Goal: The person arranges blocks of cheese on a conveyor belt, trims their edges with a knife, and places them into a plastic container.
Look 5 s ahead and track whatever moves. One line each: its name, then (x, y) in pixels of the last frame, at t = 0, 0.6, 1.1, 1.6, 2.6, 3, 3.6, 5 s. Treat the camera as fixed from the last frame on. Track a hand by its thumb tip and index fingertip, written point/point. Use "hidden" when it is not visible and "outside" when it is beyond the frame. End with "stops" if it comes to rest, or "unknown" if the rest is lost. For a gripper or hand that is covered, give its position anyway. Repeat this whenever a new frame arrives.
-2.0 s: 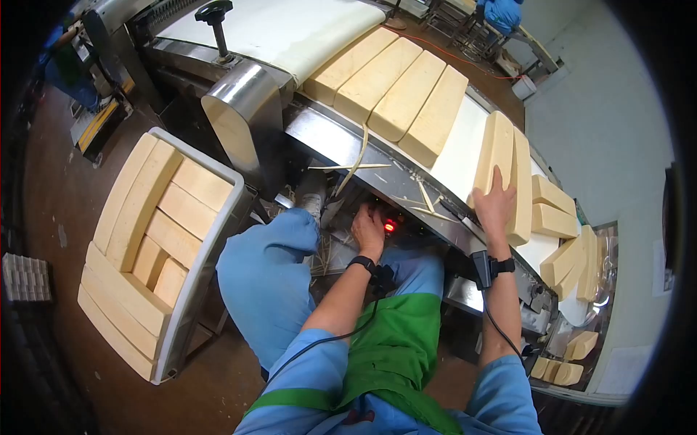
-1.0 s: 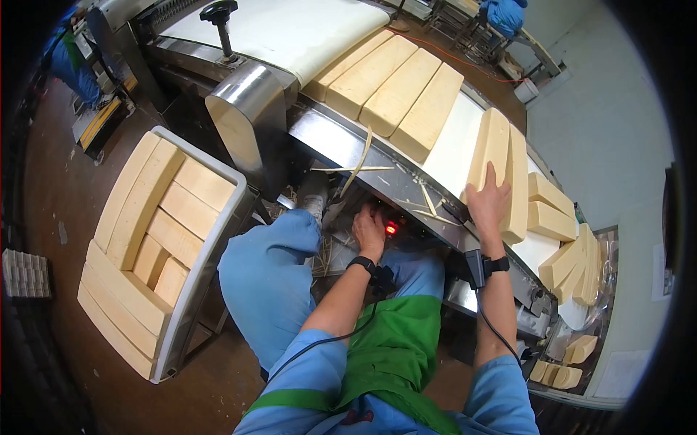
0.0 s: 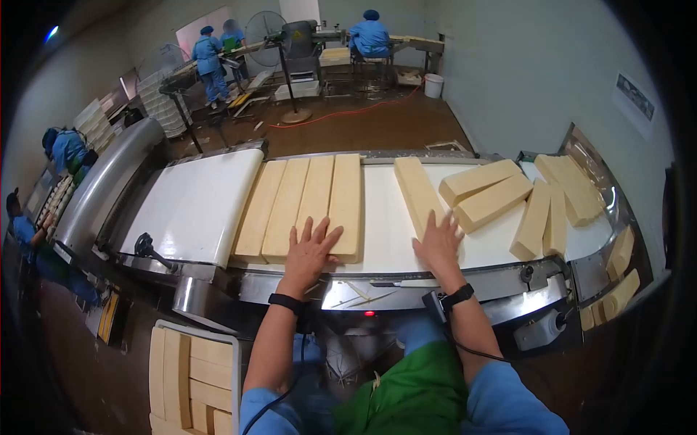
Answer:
pale yellow block: (419, 198) (368, 203) (357, 203) stops
pale yellow block: (479, 181) (479, 181) (479, 181) (466, 182) (377, 201) (325, 204) stops
pale yellow block: (493, 202) (493, 202) (497, 201) (490, 211) (356, 207) stops
pale yellow block: (531, 220) (531, 220) (531, 220) (531, 220) (511, 208) (432, 202) (378, 205) (378, 205)
pale yellow block: (555, 220) (555, 220) (555, 220) (555, 220) (555, 220) (555, 220) (525, 204) (412, 200)
pale yellow block: hidden hidden hidden hidden (556, 192) (556, 192) (556, 192) (467, 201)
left hand: (336, 258)/(341, 227) (357, 266)/(360, 225) (436, 216)/(439, 189) (444, 205)/(436, 188) (397, 274)/(404, 236) (401, 261)/(405, 227) (423, 259)/(429, 227) (441, 255)/(444, 224)
right hand: (417, 235)/(431, 207) (364, 221)/(376, 197) (455, 223)/(458, 209) (471, 233)/(491, 211) (501, 232)/(520, 218) (463, 226)/(459, 218) (517, 238)/(536, 222) (491, 230)/(488, 222)

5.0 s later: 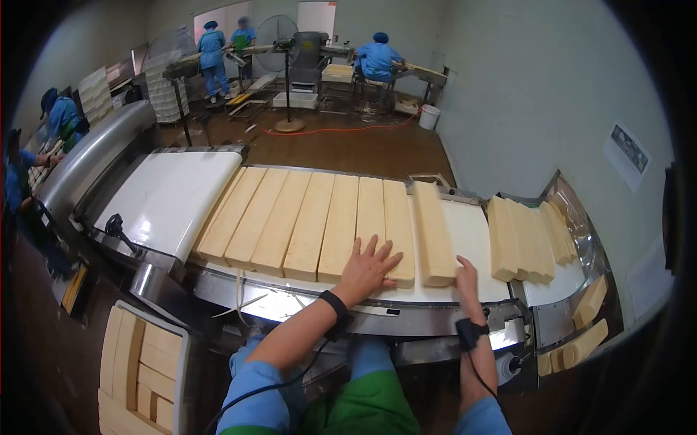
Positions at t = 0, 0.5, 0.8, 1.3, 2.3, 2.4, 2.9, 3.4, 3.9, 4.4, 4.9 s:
pale yellow block: (433, 234) (401, 233) stops
pale yellow block: (502, 237) (502, 231) (491, 234) (471, 244) (251, 292) (251, 292) (248, 292) (252, 291) (242, 283) (309, 288) (415, 231)
thin metal knife: hidden hidden hidden hidden (352, 289) (323, 312) (283, 346) (284, 352) (349, 331) (396, 311) hidden
left hand: (394, 284)/(401, 254) (415, 284)/(424, 256) (412, 283)/(420, 256) (412, 284)/(417, 256) (228, 273)/(256, 268) (230, 273)/(258, 268) (225, 271)/(253, 267) (230, 271)/(259, 266) (214, 263)/(240, 254) (285, 264)/(307, 264) (408, 245)/(392, 214)
right hand: (452, 266)/(451, 258) (479, 252)/(494, 246) (467, 265)/(478, 259) (472, 257)/(479, 241) (363, 308)/(363, 304) (337, 326)/(335, 322) (298, 351)/(311, 350) (299, 356)/(313, 355) (343, 373)/(353, 368) (410, 315)/(412, 307) (413, 262)/(431, 233)

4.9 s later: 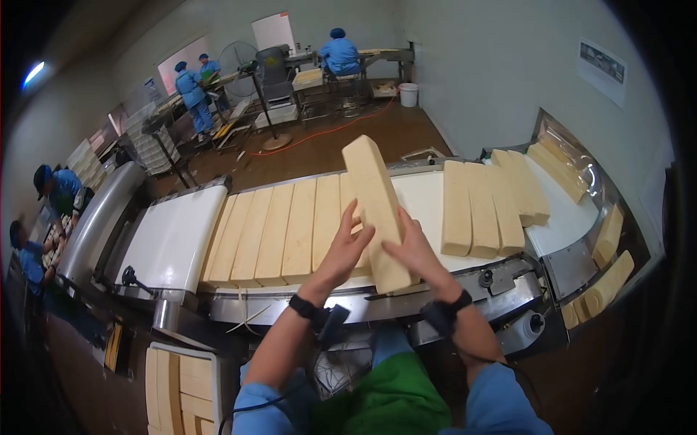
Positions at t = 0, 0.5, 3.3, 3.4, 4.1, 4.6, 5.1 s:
pale yellow block: (378, 213) (381, 212) hidden hidden (316, 221) stops
pale yellow block: (482, 210) (482, 210) hidden hidden (441, 211) (428, 212) (380, 213)
left hand: (373, 229)/(355, 203) (373, 277)/(379, 239) outside outside (347, 291)/(352, 251) (364, 272)/(370, 240) (369, 272)/(373, 240)
right hand: (387, 243)/(401, 210) (397, 233)/(403, 211) (366, 270)/(367, 247) (379, 268)/(382, 247) (434, 255)/(447, 227) (417, 250)/(432, 229) (399, 231)/(403, 217)

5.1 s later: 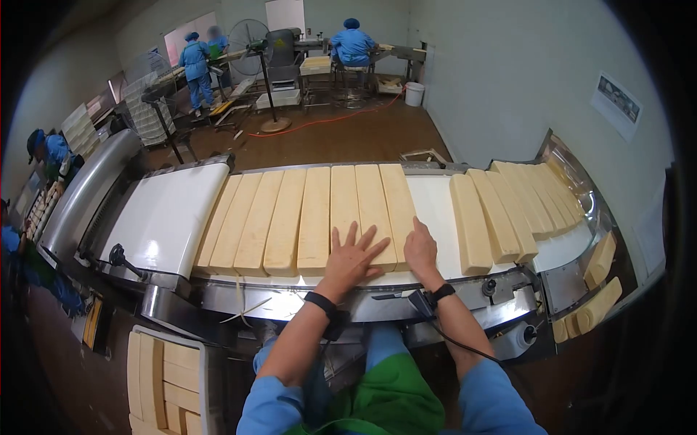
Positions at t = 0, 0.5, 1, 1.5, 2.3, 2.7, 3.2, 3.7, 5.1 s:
pale yellow block: (470, 223) (463, 219) (418, 210) (419, 224) stops
pale yellow block: (495, 215) (495, 215) (495, 215) (461, 217) (474, 219) (465, 221) (467, 217) (350, 291) (301, 355)
thin metal knife: (396, 295) (396, 295) (396, 295) (396, 295) (396, 295) (396, 295) (396, 295) (396, 295) (347, 312)
left hand: (381, 271)/(390, 239) (393, 266)/(399, 237) (413, 267)/(420, 238) (395, 251)/(395, 229) (364, 268)/(362, 243) (394, 275)/(404, 243) (406, 267)/(410, 239) (308, 266)/(353, 252) (269, 345)/(312, 332)
right hand: (413, 232)/(417, 218) (459, 253)/(472, 235) (433, 230)/(437, 217) (466, 248)/(481, 226) (468, 234)/(478, 218) (460, 257)/(474, 232) (490, 233)/(479, 227) (399, 369)/(396, 330) (378, 313)/(376, 309)

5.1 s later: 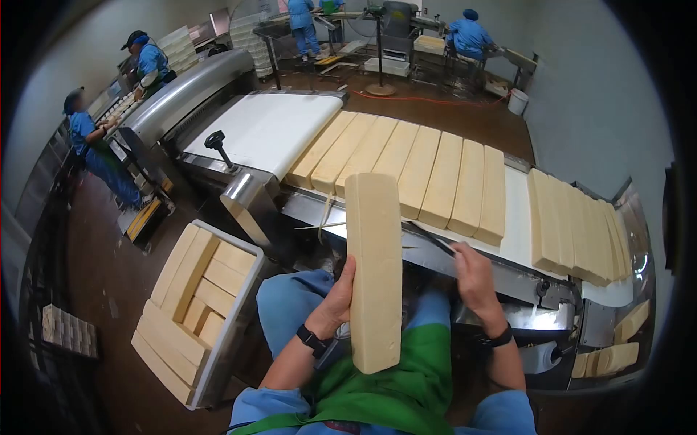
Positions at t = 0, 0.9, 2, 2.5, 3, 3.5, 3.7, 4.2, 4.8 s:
pale yellow block: (374, 271) (387, 272) (371, 263) (155, 272) (199, 287) (198, 285) (176, 291) hidden hidden
pale yellow block: (542, 220) (542, 220) (542, 220) hidden hidden hidden hidden (512, 198) (478, 185)
thin metal knife: (433, 240) (400, 232) (471, 255) (477, 242) hidden hidden hidden (463, 252) (463, 252)
left hand: (345, 254)/(387, 259) (362, 256)/(394, 260) (367, 252)/(367, 232) (175, 272)/(153, 242) (215, 286)/(206, 265) (211, 290)/(195, 271) (219, 256)/(198, 237) (428, 230)/(451, 197) (435, 223)/(452, 194)
right hand: (457, 253)/(455, 251) (418, 243)/(429, 252) (479, 271)/(476, 277) (483, 260)/(481, 269) (468, 262)/(471, 259) (469, 264)/(468, 252) (471, 264)/(472, 253) (495, 233)/(517, 220) (488, 210)/(492, 200)

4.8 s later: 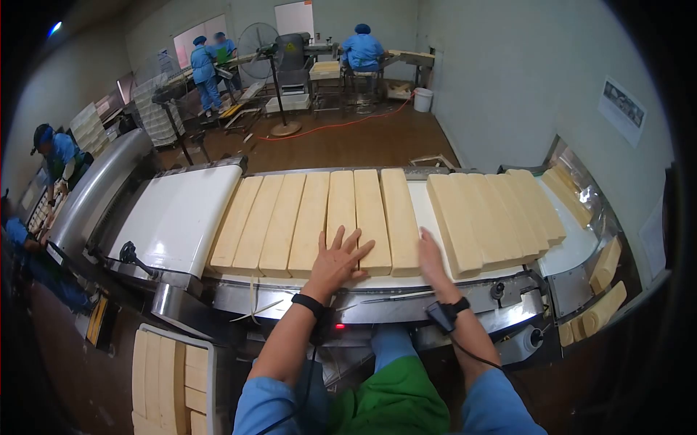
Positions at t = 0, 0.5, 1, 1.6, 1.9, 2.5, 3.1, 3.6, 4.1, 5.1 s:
pale yellow block: (400, 221) (381, 226) stops
pale yellow block: (454, 223) (447, 221) (411, 219) (386, 264) stops
pale yellow block: (477, 220) (477, 220) (477, 220) (477, 220) (477, 220) (453, 221) (448, 221) (444, 221) (438, 222) (404, 219)
left hand: (366, 274)/(374, 241) (390, 272)/(398, 243) (385, 272)/(391, 242) (408, 335)/(400, 335) (364, 333)/(360, 335) (359, 320)/(354, 329) (359, 320)/(353, 325) (359, 320)/(353, 330) (360, 324)/(352, 331) (380, 276)/(392, 243)
right hand: (418, 240)/(420, 227) (447, 265)/(464, 248) (439, 245)/(442, 233) (463, 244)/(471, 226) (459, 247)/(465, 227) (454, 247)/(460, 227) unknown

